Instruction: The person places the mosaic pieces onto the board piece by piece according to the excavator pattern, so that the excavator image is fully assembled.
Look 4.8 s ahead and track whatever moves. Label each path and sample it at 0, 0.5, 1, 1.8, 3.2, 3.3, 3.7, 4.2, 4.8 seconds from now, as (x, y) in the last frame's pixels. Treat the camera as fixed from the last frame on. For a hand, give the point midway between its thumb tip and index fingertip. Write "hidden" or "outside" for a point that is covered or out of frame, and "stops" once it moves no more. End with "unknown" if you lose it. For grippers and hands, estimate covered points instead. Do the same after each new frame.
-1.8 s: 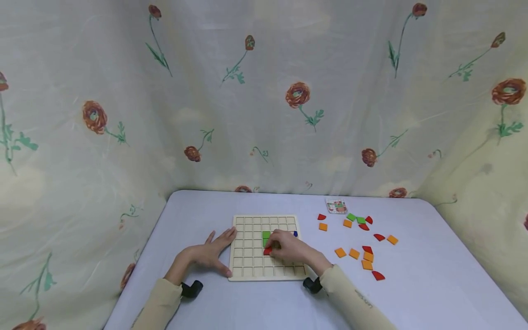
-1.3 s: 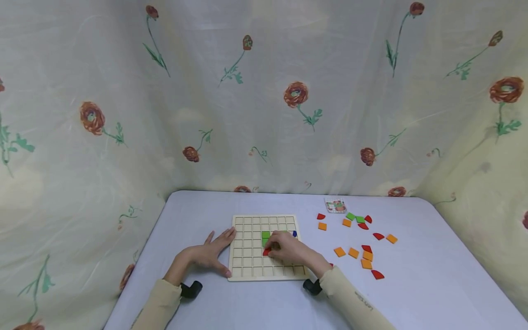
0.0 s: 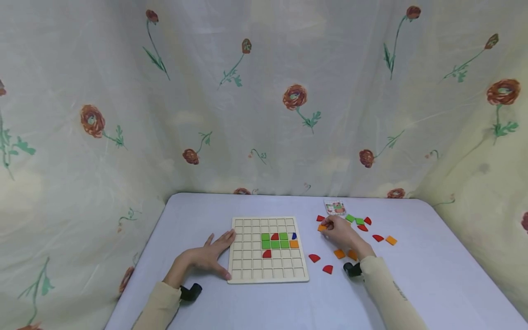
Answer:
orange square tile: (322, 228) (317, 230) (285, 251) (276, 253) stops
orange square tile: (339, 254) (339, 254) (339, 254) (339, 254) (339, 254) (339, 254) (340, 254) (336, 252) (295, 253)
right hand: (323, 225) (318, 227) (289, 247) (280, 248) (301, 249) (310, 250) (339, 251) (334, 249) (297, 249)

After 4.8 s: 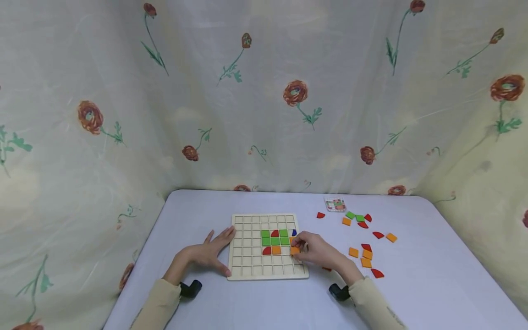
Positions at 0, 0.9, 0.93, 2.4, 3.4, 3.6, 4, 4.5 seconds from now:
right hand: (297, 246) (287, 245) (287, 245) (306, 246) (297, 245) (303, 245) (324, 254) (329, 255)

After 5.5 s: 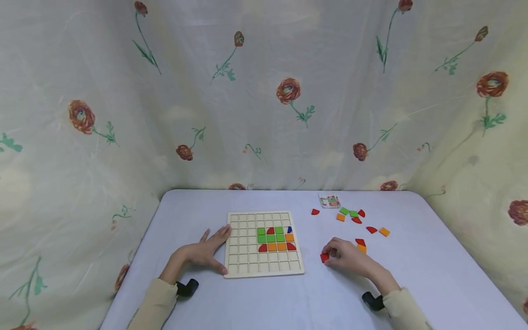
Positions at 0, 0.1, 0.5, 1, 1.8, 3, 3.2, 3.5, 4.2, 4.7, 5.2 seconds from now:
red quarter-circle tile: (324, 258) (324, 257) (316, 254) (295, 256) stops
orange square tile: (348, 247) (348, 247) (348, 247) (348, 247) (348, 247) (348, 247) (339, 247) (305, 249) (282, 255) stops
right hand: (325, 253) (324, 253) (315, 251) (296, 251) (294, 249) (346, 243) (337, 242) (308, 244) (286, 250) (290, 250) (341, 251)

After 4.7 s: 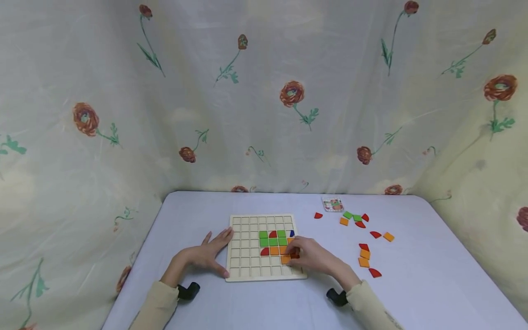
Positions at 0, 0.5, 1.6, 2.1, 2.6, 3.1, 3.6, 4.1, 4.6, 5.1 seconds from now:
orange square tile: (364, 262) hidden (341, 258) (283, 259) (275, 260) stops
red quarter-circle tile: (375, 273) (375, 273) (375, 273) (375, 273) (375, 273) (375, 273) (373, 271) (372, 269) (351, 262) (351, 260)
right hand: (292, 253) (344, 255) (340, 254) (288, 254) (279, 255) (299, 251) (359, 263) (370, 265) (351, 254) (349, 256)

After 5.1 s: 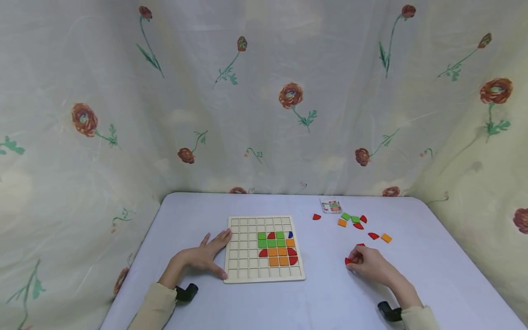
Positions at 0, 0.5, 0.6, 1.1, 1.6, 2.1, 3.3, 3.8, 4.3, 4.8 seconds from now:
red quarter-circle tile: (349, 261) (324, 257) (307, 257) (263, 261) stops
red quarter-circle tile: (361, 245) (361, 245) (361, 245) (361, 245) (361, 245) (361, 245) (355, 245) (341, 248) (338, 248) (301, 232)
right hand: (347, 257) (323, 253) (310, 253) (269, 257) (268, 256) (277, 252) (351, 242) (341, 239) (340, 243) (304, 229)

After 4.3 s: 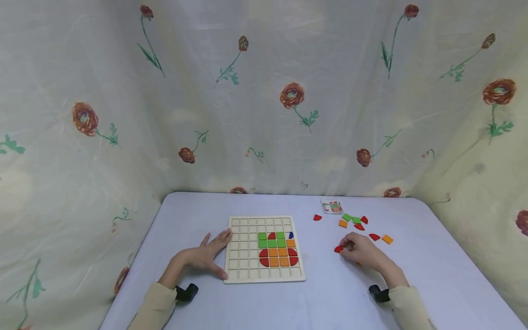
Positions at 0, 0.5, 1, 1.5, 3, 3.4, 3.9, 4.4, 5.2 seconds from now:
red quarter-circle tile: (339, 248) (301, 233) (266, 226) (262, 228) stops
orange square tile: (361, 257) (361, 257) (361, 257) (361, 257) (359, 257) (359, 257) (322, 241) (279, 226) (271, 228)
right hand: (340, 244) (304, 230) (271, 222) (268, 224) (353, 250) (358, 253) (324, 237) (283, 223) (275, 223)

